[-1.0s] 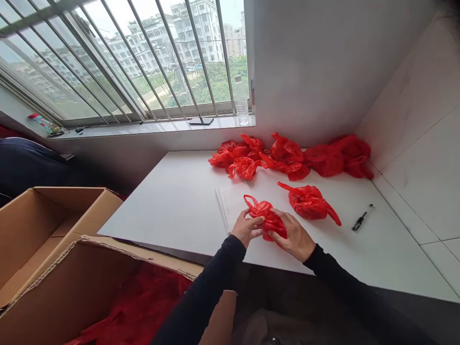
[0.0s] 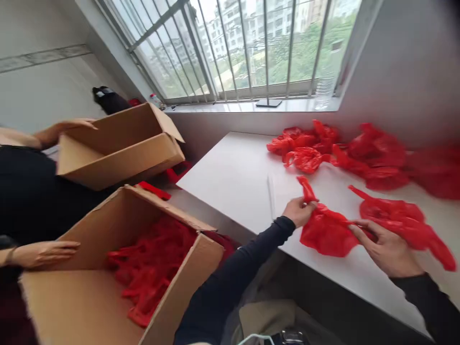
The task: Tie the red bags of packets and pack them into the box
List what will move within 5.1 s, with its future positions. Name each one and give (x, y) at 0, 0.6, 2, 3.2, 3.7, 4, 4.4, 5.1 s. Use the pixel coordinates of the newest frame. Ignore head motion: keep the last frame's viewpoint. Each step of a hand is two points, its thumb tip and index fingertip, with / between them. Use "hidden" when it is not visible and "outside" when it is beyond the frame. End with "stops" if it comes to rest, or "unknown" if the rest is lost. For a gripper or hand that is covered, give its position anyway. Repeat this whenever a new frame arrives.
red plastic bag of packets: (328, 231) (330, 214) (332, 236) (329, 233) (332, 221) (335, 224) (341, 225) (343, 225)
open cardboard box: (119, 147) (119, 147) (119, 147) (213, 260) (254, 205) stops
left hand: (315, 204)/(319, 205) (317, 192)/(321, 193) (337, 229)/(329, 220) (241, 221)/(226, 212) (306, 209)/(310, 211) (327, 226)/(330, 210) (304, 209)/(304, 210) (302, 229)/(301, 225)
right hand: (350, 228)/(348, 227) (363, 203)/(355, 206) unknown

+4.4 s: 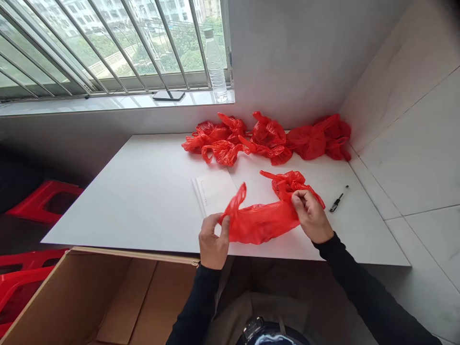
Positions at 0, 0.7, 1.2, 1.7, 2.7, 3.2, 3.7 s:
red plastic bag of packets: (260, 221) (260, 228) (259, 233) (263, 234) (264, 241) (268, 244) (260, 236)
left hand: (228, 220)/(229, 219) (224, 253)/(222, 248) (220, 239)/(214, 239) (215, 254)/(222, 247) (223, 243)/(232, 255) (244, 234)/(248, 227) unknown
right hand: (290, 199)/(290, 201) (296, 224)/(300, 217) (293, 242)/(298, 220) (305, 242)/(297, 226) (330, 268)/(315, 251) (316, 261)/(302, 250) (276, 215)/(273, 215)

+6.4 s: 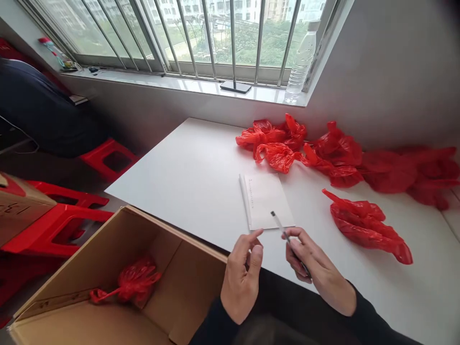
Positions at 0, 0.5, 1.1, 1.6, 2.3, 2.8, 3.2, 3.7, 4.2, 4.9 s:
clear pen with black grip: (289, 242) (285, 230) (288, 199) (279, 209) (278, 209) (278, 208) (278, 206) (277, 206) (289, 196) (319, 225)
left hand: (259, 250)/(264, 235) (274, 246)/(278, 258) (238, 175)/(233, 175) (245, 179)/(241, 174) (246, 179)/(241, 173) (247, 178)/(241, 173) (249, 177)/(241, 173) (249, 180)/(240, 173) (236, 167)/(233, 162) (277, 236)/(273, 235)
right hand: (295, 242)/(281, 239) (277, 233)/(277, 239) (274, 194)/(277, 195) (260, 208)/(257, 205) (259, 207)/(256, 207) (261, 209)/(257, 207) (261, 207)/(258, 206) (261, 208)/(258, 207) (274, 197)/(272, 194) (298, 223)/(280, 228)

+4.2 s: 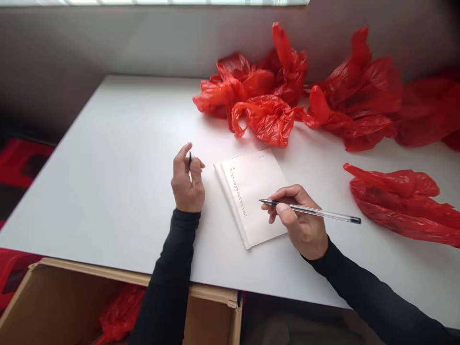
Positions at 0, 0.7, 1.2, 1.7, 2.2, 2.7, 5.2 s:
red plastic bag of packets: (402, 203) (402, 203) (402, 203) (390, 197) (433, 245) (443, 274) hidden
red plastic bag of packets: (267, 120) (267, 120) (267, 120) (267, 120) (267, 120) (267, 120) (273, 147)
clear pen with black grip: (310, 210) (334, 262) outside (453, 222) stops
left hand: (200, 163)/(193, 151) (310, 326)/(298, 311) (401, 236)/(409, 223) (395, 247)/(418, 229) outside/(409, 227) (406, 265)/(382, 235) unknown
right hand: (278, 206)/(273, 201) (378, 333)/(313, 306) outside (424, 210)/(421, 186) outside/(436, 199) outside/(415, 246) (302, 141)/(286, 141)

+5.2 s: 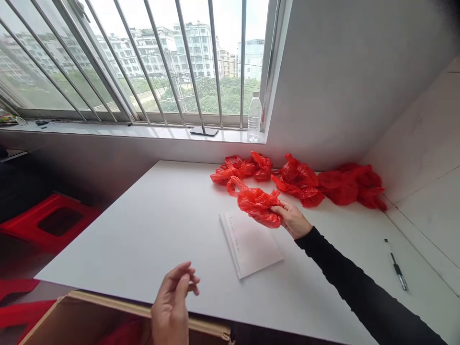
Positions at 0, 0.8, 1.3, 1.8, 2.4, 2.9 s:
red plastic bag of packets: (259, 205) (291, 290) (306, 288) (303, 289) (303, 285) (301, 282)
right hand: (268, 202)/(265, 202) (319, 267)/(301, 252) (326, 272)/(307, 271) (321, 292)/(304, 260) (322, 288)/(306, 270) (321, 290)/(308, 264)

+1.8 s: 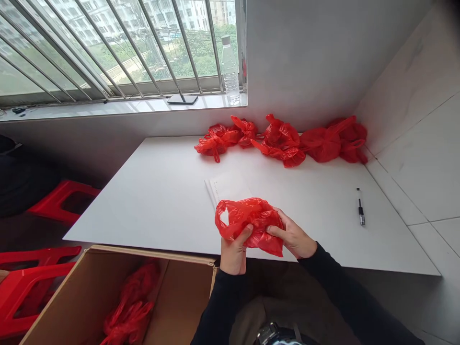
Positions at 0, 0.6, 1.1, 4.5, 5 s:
red plastic bag of packets: (211, 144) (211, 144) (211, 144) (209, 155) (242, 196)
left hand: (253, 225)/(245, 213) (253, 225)/(250, 213) (262, 233)/(253, 212) unknown
right hand: (267, 225)/(262, 206) (266, 221)/(261, 213) (267, 224)/(266, 209) (199, 143)/(203, 142) (247, 173)/(244, 174)

